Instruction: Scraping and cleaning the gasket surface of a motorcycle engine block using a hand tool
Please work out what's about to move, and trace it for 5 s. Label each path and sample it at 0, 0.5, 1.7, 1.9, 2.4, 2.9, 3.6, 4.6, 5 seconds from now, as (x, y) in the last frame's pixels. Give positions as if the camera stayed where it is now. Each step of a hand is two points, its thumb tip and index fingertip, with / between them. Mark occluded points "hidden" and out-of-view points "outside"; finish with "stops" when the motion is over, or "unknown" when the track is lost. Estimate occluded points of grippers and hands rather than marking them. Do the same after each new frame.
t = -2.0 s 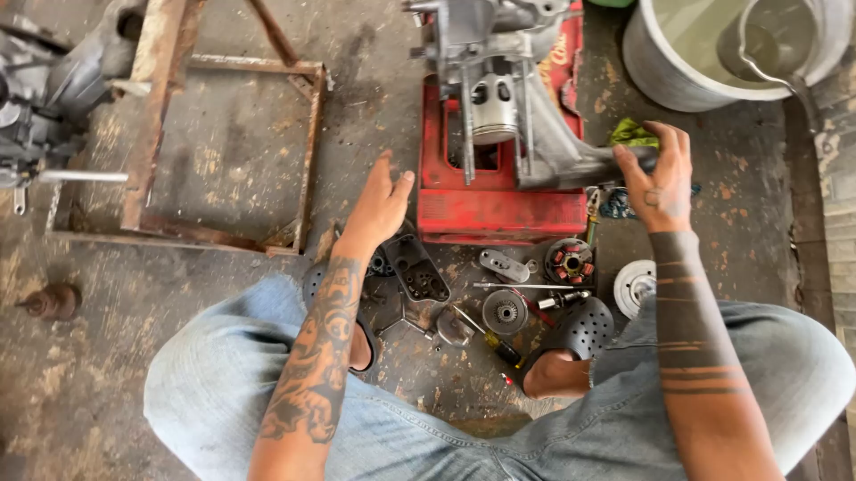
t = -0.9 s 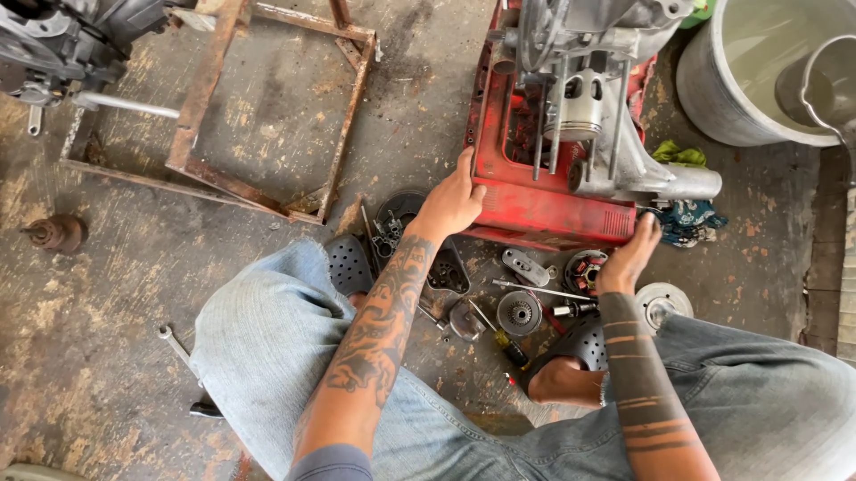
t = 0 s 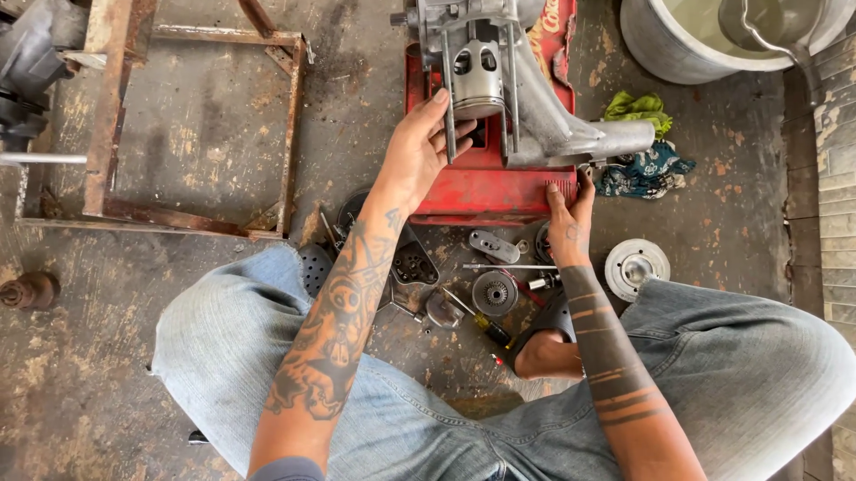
red toothbrush: (532, 297) (532, 297) hidden hidden (510, 274) (523, 249) (549, 35) (568, 7) (569, 77)
left hand: (444, 95)/(451, 97) (444, 113)/(466, 105) (372, 174)/(385, 165) (372, 172)/(387, 163) (373, 164)/(388, 159) (414, 142)/(431, 130) (411, 108)/(404, 95) (443, 122)/(444, 126) (449, 135)/(426, 118)
right hand: (550, 182)/(578, 168) (617, 195)/(603, 181) (525, 281)/(528, 278) (521, 287)/(527, 282) (526, 281)/(536, 282) (558, 256)/(562, 252) (603, 88)/(599, 67) (596, 86)/(596, 70) (588, 136)/(573, 129)

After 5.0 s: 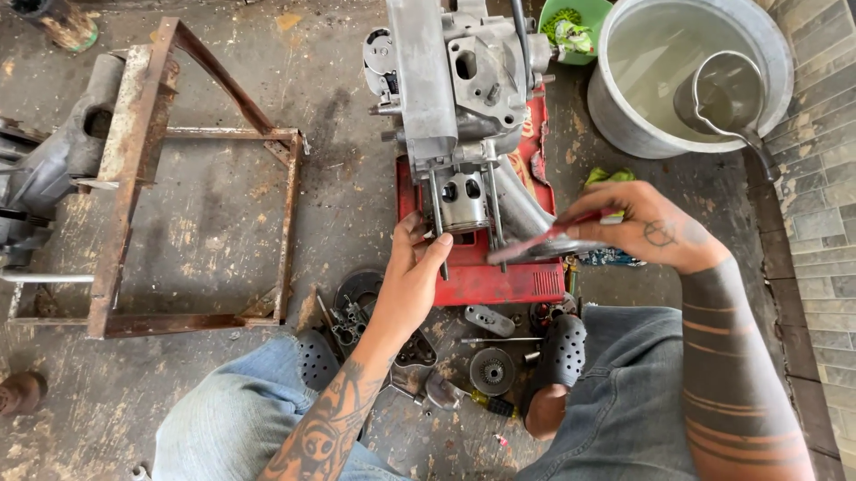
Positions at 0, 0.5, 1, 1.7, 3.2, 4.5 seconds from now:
red toothbrush: (551, 234) (544, 216) (585, 181) (538, 219) (546, 177) (519, 203)
left hand: (443, 240)/(421, 216) (464, 252)/(409, 203) (470, 258)/(417, 208) (469, 271)/(420, 199) (455, 263)/(460, 278) (450, 262)/(448, 276)
right hand: (574, 236)/(559, 228) (562, 219)/(559, 211) (606, 188)/(601, 174) (578, 221)/(568, 218) (522, 228)/(522, 233) (496, 245)/(495, 269)

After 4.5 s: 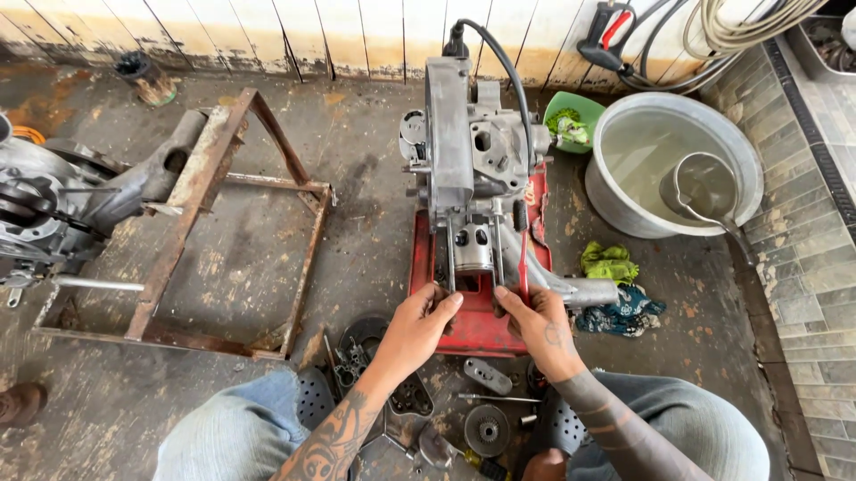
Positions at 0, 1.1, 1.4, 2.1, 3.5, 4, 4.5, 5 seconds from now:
red toothbrush: (523, 254) (514, 253) (511, 247) (562, 243) (560, 236) (556, 235) (509, 252) (517, 260)
left hand: (458, 300)/(455, 314) (442, 292)/(439, 288) (447, 287)/(443, 282) (457, 267)/(450, 251) stops
right hand: (501, 290)/(498, 312) (539, 266)/(533, 262) (542, 263)/(535, 253) (603, 269)/(601, 256) (599, 263)/(601, 249) (595, 264)/(597, 246) (547, 282)/(545, 263) (559, 287)/(556, 280)

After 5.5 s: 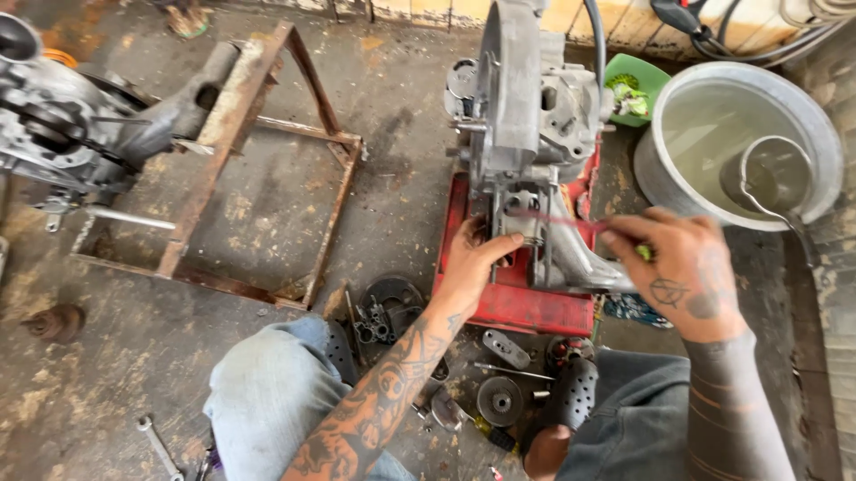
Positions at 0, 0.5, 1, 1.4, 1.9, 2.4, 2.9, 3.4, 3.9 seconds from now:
red toothbrush: (564, 220) (607, 221) (559, 244) (565, 236) (575, 242) (561, 239) (568, 230) (577, 226) (575, 228)
left hand: (515, 241)/(502, 216) (504, 236)/(509, 220) (489, 225)/(495, 226) stops
right hand: (610, 239)/(609, 226) (643, 245)/(636, 232) (603, 247)/(599, 240) (606, 238)/(605, 232) (618, 239)/(622, 223) (605, 238)/(607, 222) (617, 235)/(616, 220) (619, 233)/(624, 226) (618, 234)/(622, 227)

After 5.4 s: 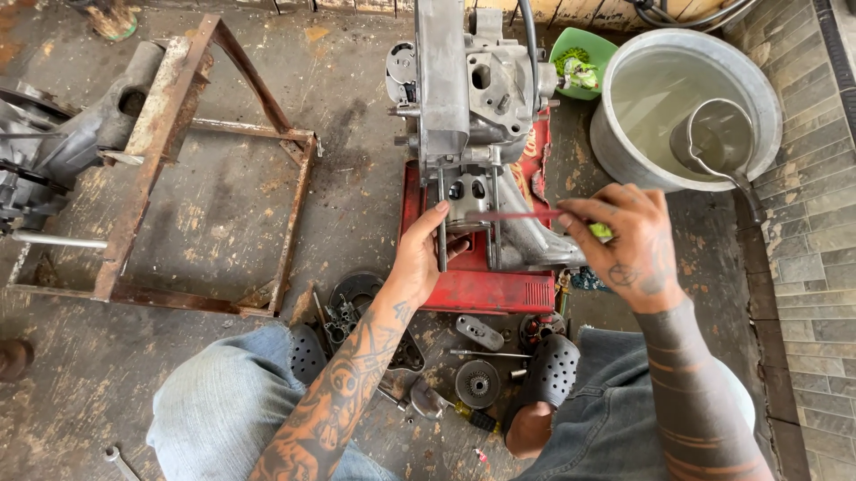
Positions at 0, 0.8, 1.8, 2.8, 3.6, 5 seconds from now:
red toothbrush: (522, 215) (540, 239) (515, 232) (549, 251) (556, 245) (574, 253)
left hand: (447, 205)/(454, 212) (460, 204)/(454, 207) (462, 208)/(456, 208) (453, 203)/(450, 206) (441, 205)/(440, 205) (445, 201)/(434, 201)
right hand: (562, 212)/(563, 206) (563, 248)/(556, 242) (540, 235)/(538, 224) (569, 251)/(569, 242) (578, 247)/(583, 244) (595, 255)/(600, 261)

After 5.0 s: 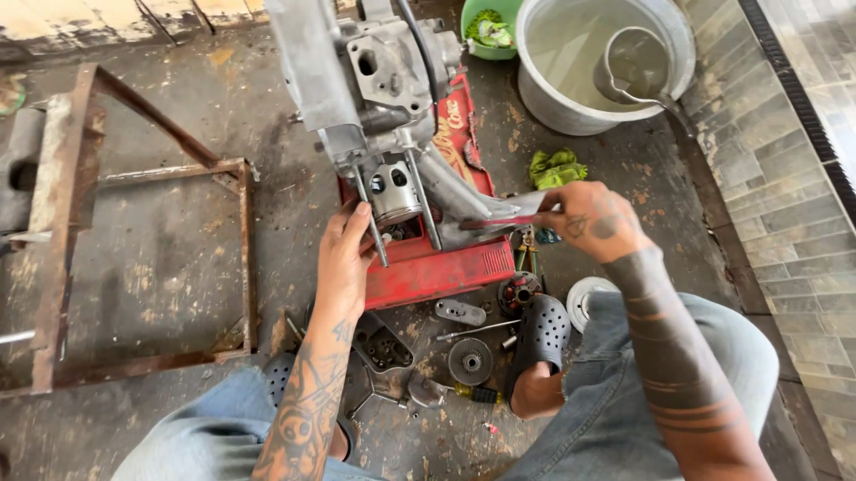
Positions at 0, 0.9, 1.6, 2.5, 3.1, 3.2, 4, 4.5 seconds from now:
red toothbrush: (515, 220) (489, 220) (514, 154) (465, 160) (481, 156) (517, 130) (454, 157) (498, 140)
left hand: (366, 204)/(363, 205) (365, 208)/(368, 212) (363, 209)/(367, 215) (364, 212)/(369, 219) (364, 212)/(368, 213) (364, 213)/(367, 214) (371, 221)/(364, 215) (375, 222)/(355, 211)
right hand: (534, 218)/(542, 222) (513, 218)/(515, 217) (537, 161)/(545, 156) (489, 166)/(493, 158) (512, 151)/(514, 144) (546, 135)/(552, 125) (497, 182)/(490, 172) (535, 162)/(532, 155)

